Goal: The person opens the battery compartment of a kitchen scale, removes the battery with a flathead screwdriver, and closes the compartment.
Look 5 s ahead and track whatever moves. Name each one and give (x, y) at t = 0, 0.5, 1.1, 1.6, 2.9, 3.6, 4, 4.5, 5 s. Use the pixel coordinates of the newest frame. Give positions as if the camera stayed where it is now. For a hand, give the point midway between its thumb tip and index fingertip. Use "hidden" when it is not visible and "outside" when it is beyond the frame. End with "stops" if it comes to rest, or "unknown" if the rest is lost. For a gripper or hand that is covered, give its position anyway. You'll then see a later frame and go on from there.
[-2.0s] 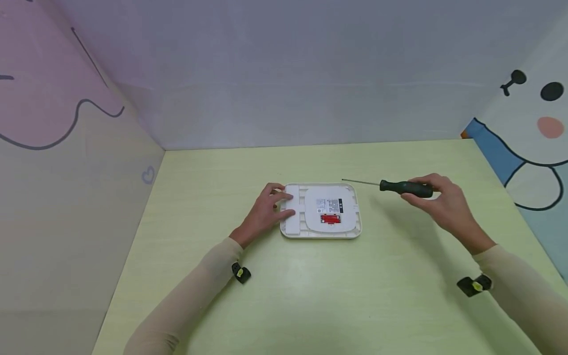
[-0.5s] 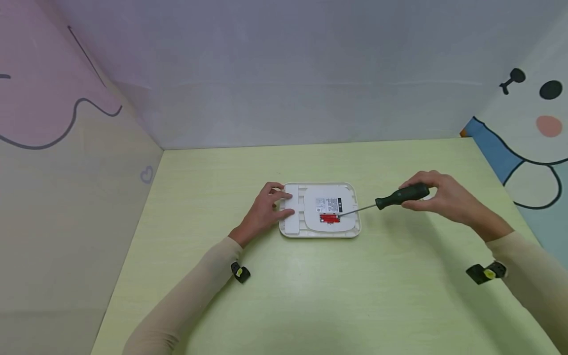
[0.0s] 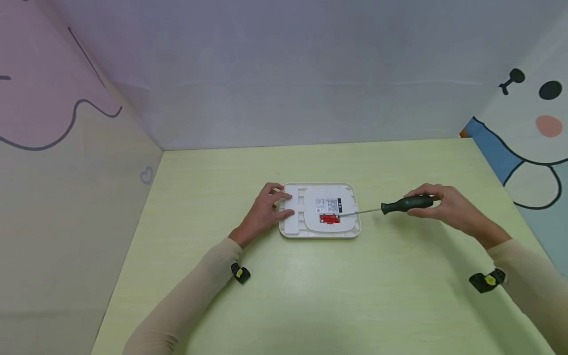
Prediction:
screwdriver with dark green handle: (395, 206) (393, 199) (393, 201) (394, 209) (392, 201) (394, 205) (394, 206) (400, 201) (409, 189)
right hand: (406, 205) (403, 198) (404, 200) (407, 209) (403, 199) (407, 203) (408, 205) (414, 199) (423, 192)

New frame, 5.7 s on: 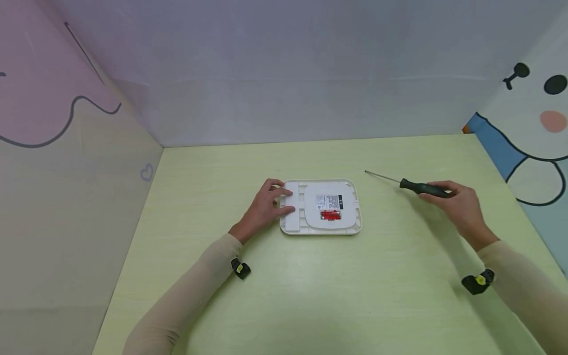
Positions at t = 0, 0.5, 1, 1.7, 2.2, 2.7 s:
screwdriver with dark green handle: (412, 186) (403, 193) (399, 196) stops
left hand: (291, 203) (292, 202) (291, 203) (291, 202) (291, 199) (307, 184)
right hand: (422, 189) (414, 202) (406, 208) (400, 209) (415, 195) (449, 185)

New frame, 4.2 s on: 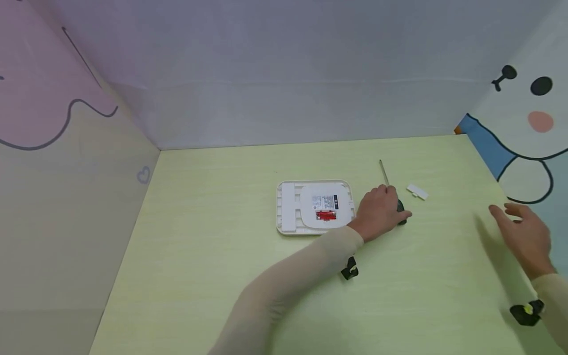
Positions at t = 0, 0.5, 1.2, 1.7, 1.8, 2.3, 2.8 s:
left hand: (400, 208) (401, 210) (396, 209) (390, 208) stops
right hand: (502, 208) (499, 211) (494, 210) (491, 210) (489, 210) (486, 210) (483, 209)

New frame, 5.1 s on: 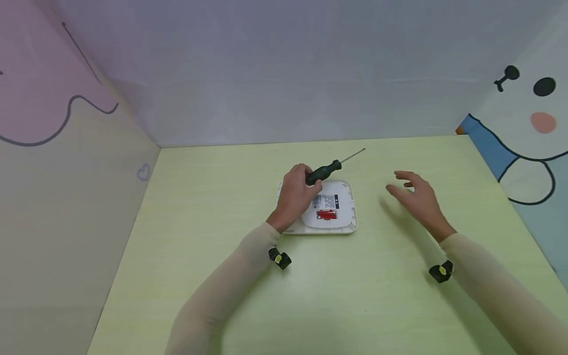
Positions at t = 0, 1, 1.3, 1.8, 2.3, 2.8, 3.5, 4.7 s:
screwdriver with dark green handle: (328, 170) (279, 184) (276, 188) (271, 191) (269, 196) (271, 198) (281, 197) (268, 209)
left hand: (315, 178) (262, 193) (257, 198) (251, 200) (248, 198) (252, 194) (262, 190) (247, 206)
right hand: (392, 179) (345, 195) (341, 200) stops

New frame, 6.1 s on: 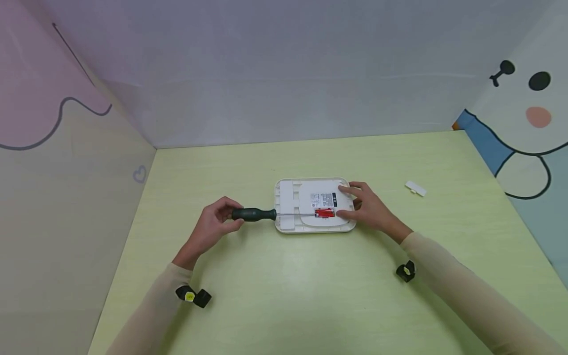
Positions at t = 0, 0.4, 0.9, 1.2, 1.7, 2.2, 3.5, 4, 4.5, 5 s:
screwdriver with dark green handle: (264, 214) (264, 211) (267, 206) (266, 210) (264, 213) (256, 195) (238, 177) stops
left hand: (241, 215) (242, 211) (246, 204) (243, 209) (242, 213) (233, 201) (220, 188) stops

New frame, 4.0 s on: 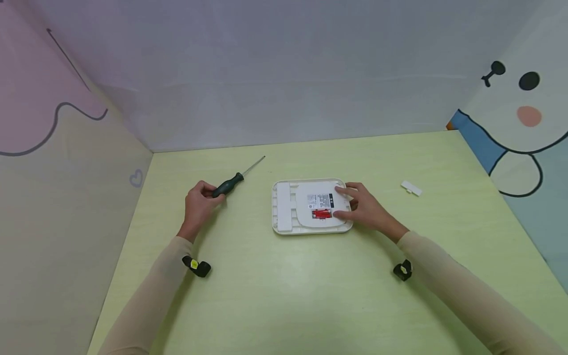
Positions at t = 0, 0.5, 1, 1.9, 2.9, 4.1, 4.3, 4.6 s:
left hand: (218, 193) (218, 195) (217, 195) (219, 184) (267, 188) (283, 201) stops
right hand: (334, 201) (334, 201) (334, 201) (334, 201) (340, 203) (335, 210) (331, 212) (330, 213)

